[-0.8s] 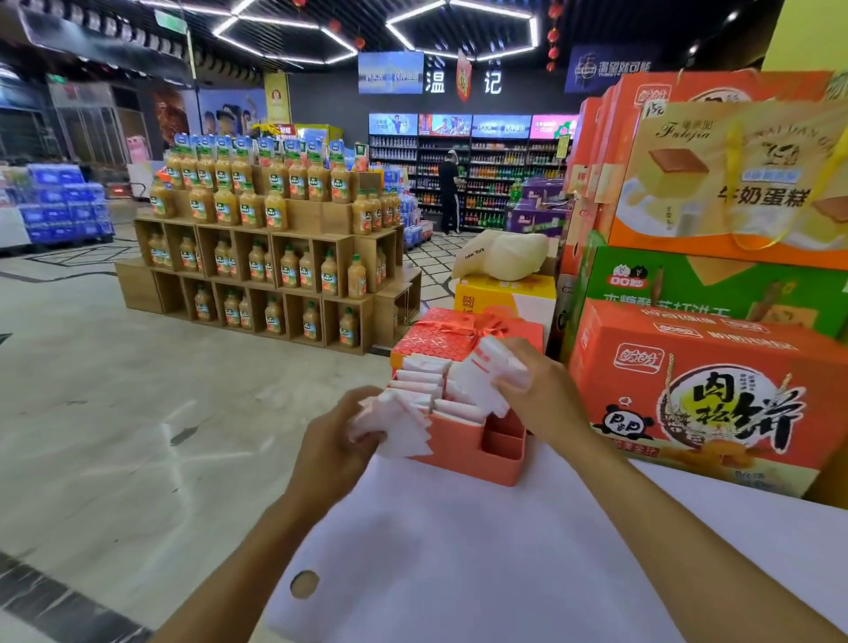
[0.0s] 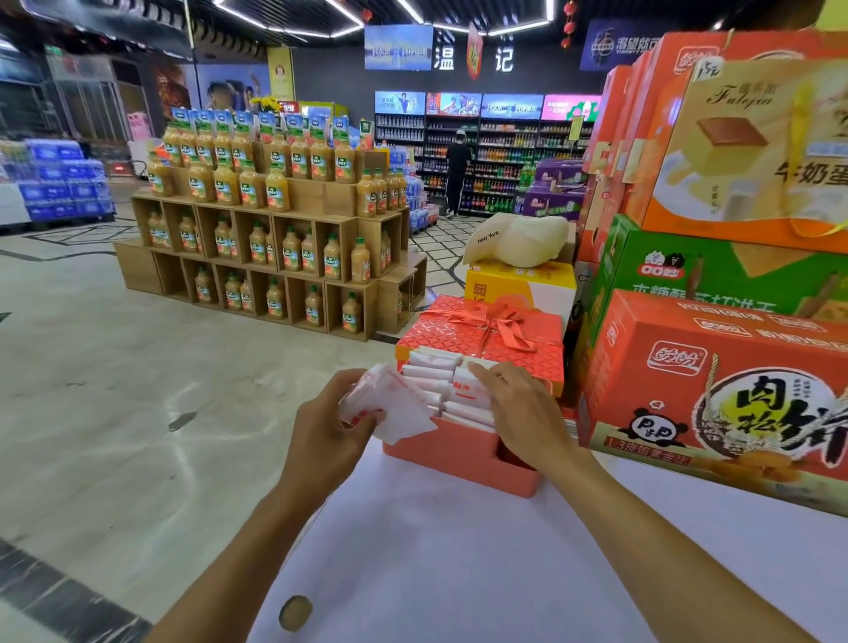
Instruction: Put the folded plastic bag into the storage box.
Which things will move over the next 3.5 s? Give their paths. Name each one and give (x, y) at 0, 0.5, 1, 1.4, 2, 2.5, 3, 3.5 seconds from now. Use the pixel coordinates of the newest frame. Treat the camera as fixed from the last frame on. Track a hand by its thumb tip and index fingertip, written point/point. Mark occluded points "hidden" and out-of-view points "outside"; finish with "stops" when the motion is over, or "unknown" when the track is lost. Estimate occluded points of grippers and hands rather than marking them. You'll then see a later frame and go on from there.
folded white plastic bag: (388, 403) (388, 412) (388, 399) (407, 324) (420, 355) (429, 363) (429, 372) hidden
left hand: (380, 418)/(374, 374) (378, 426)/(373, 384) (371, 412)/(374, 369) (397, 335)/(392, 298) (404, 354)/(409, 340) (408, 364)/(420, 357) (409, 369)/(429, 355) (431, 386)/(434, 360)
right hand: (502, 398)/(476, 363) (456, 428)/(470, 378) (462, 443)/(467, 387) (460, 443)/(463, 390) (460, 440)/(469, 383) (457, 438)/(473, 380) stops

